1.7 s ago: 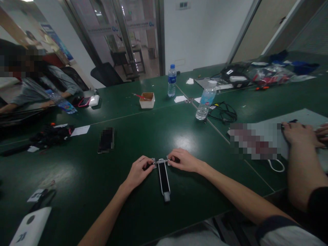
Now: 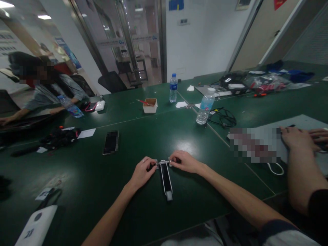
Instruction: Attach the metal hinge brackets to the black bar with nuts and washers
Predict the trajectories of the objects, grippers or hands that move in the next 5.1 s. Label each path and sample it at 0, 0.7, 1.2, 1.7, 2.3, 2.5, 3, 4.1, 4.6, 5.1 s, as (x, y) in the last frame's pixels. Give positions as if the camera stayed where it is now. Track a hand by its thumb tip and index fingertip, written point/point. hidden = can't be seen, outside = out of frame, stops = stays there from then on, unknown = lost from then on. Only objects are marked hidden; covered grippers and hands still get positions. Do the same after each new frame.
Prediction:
black bar with silver edges: (166, 179) (168, 161) (177, 137) (182, 121) hidden hidden hidden hidden hidden (181, 118)
metal hinge bracket: (156, 164) (159, 156) (171, 119) (175, 116) (174, 115) stops
metal hinge bracket: (171, 163) (172, 149) hidden hidden hidden hidden hidden hidden hidden hidden
left hand: (156, 166)/(157, 165) (149, 162)/(151, 162) (143, 159)/(145, 159) (143, 157)/(144, 157) (142, 155)/(144, 155) (142, 155)/(144, 155) (145, 156)/(146, 156) (148, 155)/(147, 156) unknown
right hand: (171, 163)/(171, 162) (169, 160)/(159, 152) (176, 122)/(173, 119) (177, 115)/(176, 113) (177, 114)/(175, 113) (177, 114)/(175, 112) (177, 114)/(175, 112) (177, 113)/(174, 111) stops

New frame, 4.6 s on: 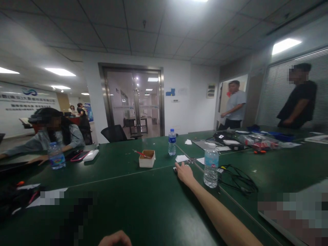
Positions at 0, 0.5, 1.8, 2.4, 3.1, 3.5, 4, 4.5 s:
right hand: (178, 168)/(176, 165) (179, 171)/(177, 164) (180, 173)/(178, 167) (180, 174)/(178, 167) (180, 174)/(178, 169) (180, 172)/(180, 166) (180, 171)/(188, 171) (178, 174)/(182, 169)

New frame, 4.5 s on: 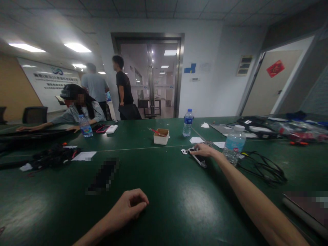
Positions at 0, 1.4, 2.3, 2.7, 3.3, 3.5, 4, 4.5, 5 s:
black bar with silver edges: (198, 158) (197, 159) (197, 158) (197, 158) (197, 159) (197, 159) (197, 159) (193, 158) (189, 159)
metal hinge bracket: (184, 152) (185, 152) (185, 152) (185, 152) (185, 152) (185, 152) (185, 152) (180, 153) (178, 154)
right hand: (191, 152)/(195, 149) (197, 149)/(195, 150) (198, 151)/(196, 148) (198, 150)/(196, 148) (199, 151)/(197, 149) (202, 149)/(199, 148) (201, 148)/(200, 148) (189, 158)/(193, 157) (187, 159)/(191, 160)

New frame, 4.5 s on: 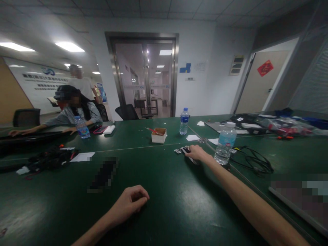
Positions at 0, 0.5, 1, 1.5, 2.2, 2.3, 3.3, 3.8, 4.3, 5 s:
black bar with silver edges: (190, 155) (186, 156) (185, 157) (183, 151) (184, 150) (183, 149) (190, 150) (171, 202) (158, 231) (158, 224)
metal hinge bracket: hidden hidden hidden (181, 143) (181, 141) (183, 142) (180, 151) stops
left hand: (148, 198)/(147, 201) (147, 198)/(148, 201) (147, 198)/(148, 201) (148, 199)/(148, 201) (148, 199)/(148, 201) (148, 199)/(148, 201) (148, 199)/(148, 201) (150, 206)/(153, 191) (152, 215)/(165, 210) (152, 216)/(165, 211)
right hand: (186, 155)/(190, 154) (184, 156)/(188, 157) (182, 156)/(187, 158) (183, 155)/(185, 149) (184, 154)/(185, 148) (183, 153)/(185, 149) (188, 147)/(188, 152) (165, 205)/(173, 199) (188, 145)/(195, 142) (167, 157)/(164, 152)

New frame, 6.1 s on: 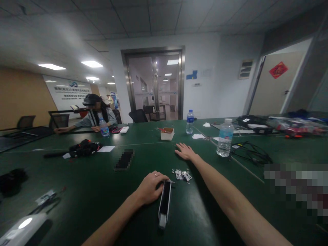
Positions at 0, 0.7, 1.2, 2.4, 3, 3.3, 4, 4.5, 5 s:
black bar with silver edges: (165, 200) (163, 197) (162, 195) (161, 196) (176, 204) stops
left hand: (163, 185)/(170, 182) (163, 184)/(165, 182) (159, 183)/(162, 181) (161, 184)/(162, 182) (169, 191)/(170, 189) stops
right hand: (175, 151)/(177, 145) (175, 162)/(173, 160) unknown

